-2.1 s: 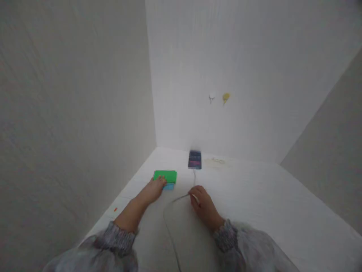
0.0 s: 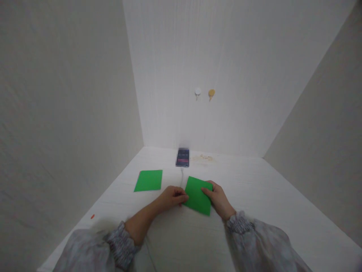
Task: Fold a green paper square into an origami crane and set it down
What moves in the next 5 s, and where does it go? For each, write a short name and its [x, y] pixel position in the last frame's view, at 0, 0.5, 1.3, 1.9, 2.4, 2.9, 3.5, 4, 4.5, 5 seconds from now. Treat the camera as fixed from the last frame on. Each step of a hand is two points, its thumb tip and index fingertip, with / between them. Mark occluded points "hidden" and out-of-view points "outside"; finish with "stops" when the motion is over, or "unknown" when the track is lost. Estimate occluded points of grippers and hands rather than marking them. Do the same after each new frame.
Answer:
green origami paper sheet: [199, 196] [200, 207] [203, 203] [199, 195] [202, 198] [202, 199] [203, 200] [202, 195] stops
left hand: [188, 197]/[186, 201] [190, 201]/[189, 185] [191, 197]/[189, 193] [192, 196]/[192, 190] [194, 193]/[196, 196] [195, 197]/[197, 198] [196, 196]/[197, 200] [192, 191]/[193, 191] stops
right hand: [202, 188]/[202, 186] [202, 199]/[201, 192] [207, 200]/[205, 186] [202, 207]/[199, 207] [205, 196]/[206, 198] [204, 196]/[205, 199] [204, 195]/[205, 199] [206, 193]/[206, 193] stops

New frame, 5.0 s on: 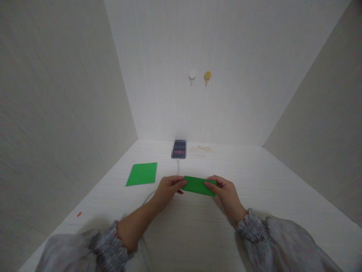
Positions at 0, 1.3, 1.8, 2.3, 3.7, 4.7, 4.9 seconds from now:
green origami paper sheet: [199, 186] [198, 183] [198, 183] [198, 183] [199, 204] stops
left hand: [187, 182]/[188, 183] [185, 180]/[185, 181] [186, 180]/[187, 181] [186, 181]/[187, 181] [186, 209]/[187, 210] [188, 218]/[195, 211] [190, 219]/[197, 211]
right hand: [206, 183]/[206, 183] [208, 182]/[209, 185] [208, 181]/[209, 185] [208, 181]/[209, 184] [214, 209]/[209, 214] [211, 214]/[202, 213] [214, 214]/[199, 210]

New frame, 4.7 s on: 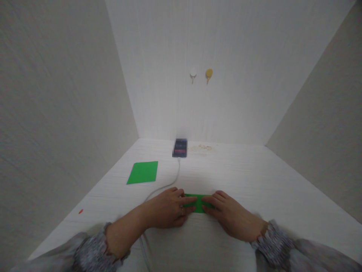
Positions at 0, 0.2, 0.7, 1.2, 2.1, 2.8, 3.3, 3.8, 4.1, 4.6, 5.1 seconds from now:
green origami paper sheet: [199, 203] [199, 203] [199, 204] [199, 204] [199, 206] [198, 203] [198, 204] [198, 203] [195, 180] [194, 192] [196, 197]
left hand: [187, 218]/[195, 211] [189, 219]/[196, 211] [189, 220]/[195, 212] [187, 222]/[194, 211] [195, 227]/[204, 205] [182, 218]/[189, 203] [188, 206]/[182, 203] [191, 205]/[190, 200] [193, 184]/[190, 185] [192, 185]/[191, 186] [190, 187]/[192, 186]
right hand: [210, 214]/[201, 213] [213, 215]/[198, 210] [217, 217]/[203, 212] [229, 210]/[212, 207] [208, 215]/[197, 208] [215, 210]/[205, 203] [205, 209]/[204, 197] [201, 202]/[205, 197] [202, 177]/[197, 176] [196, 189]/[193, 186] [201, 191]/[197, 187]

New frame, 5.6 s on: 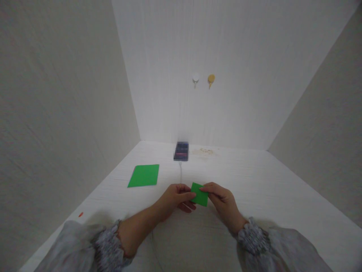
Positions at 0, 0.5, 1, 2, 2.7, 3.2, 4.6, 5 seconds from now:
green origami paper sheet: [199, 194] [202, 202] [204, 197] [203, 196] [203, 197] [204, 197] [200, 204] [201, 207]
left hand: [196, 193]/[194, 194] [199, 205]/[201, 199] [197, 197]/[195, 195] [196, 196]/[198, 194] [196, 196]/[196, 195] [197, 197]/[197, 195] [196, 198]/[194, 199] [197, 200]/[195, 201]
right hand: [207, 193]/[200, 191] [201, 192]/[202, 198] [205, 188]/[205, 195] [205, 189]/[206, 195] [205, 190]/[205, 196] [206, 190]/[205, 195] [199, 193]/[197, 199] [199, 194]/[199, 202]

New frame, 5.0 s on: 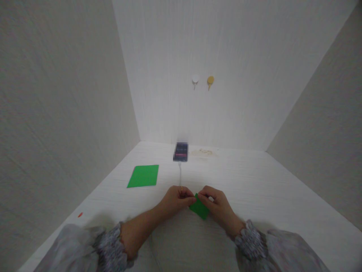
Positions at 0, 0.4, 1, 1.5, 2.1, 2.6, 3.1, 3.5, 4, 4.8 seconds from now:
green origami paper sheet: [200, 206] [199, 212] [196, 207] [195, 205] [197, 198] [198, 208] [199, 207] [199, 208] stops
left hand: [196, 199]/[194, 201] [195, 197]/[193, 200] [192, 194]/[189, 197] [190, 192]/[188, 195] [193, 196]/[193, 196] [189, 218]/[199, 220] [189, 228]/[198, 225] [193, 223]/[199, 225] [192, 224]/[196, 227] [192, 221]/[197, 222]
right hand: [198, 194]/[198, 202] [198, 199]/[196, 206] [201, 198]/[201, 205] [205, 191]/[204, 199] [203, 196]/[200, 198] [207, 219]/[198, 220] [209, 228]/[199, 224] [210, 226]/[203, 224] [219, 222]/[211, 225] [215, 226]/[207, 226]

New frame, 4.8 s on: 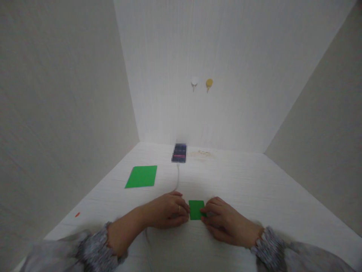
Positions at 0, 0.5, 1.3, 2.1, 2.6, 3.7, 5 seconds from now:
green origami paper sheet: [197, 210] [198, 210] [198, 213] [196, 213] [195, 215] [193, 217] [192, 218]
right hand: [210, 227]/[203, 227] [209, 227]/[205, 228] [199, 219]/[199, 205] [200, 203]/[200, 202] [202, 205]/[200, 206] [204, 210]/[195, 210] [196, 206]/[197, 208]

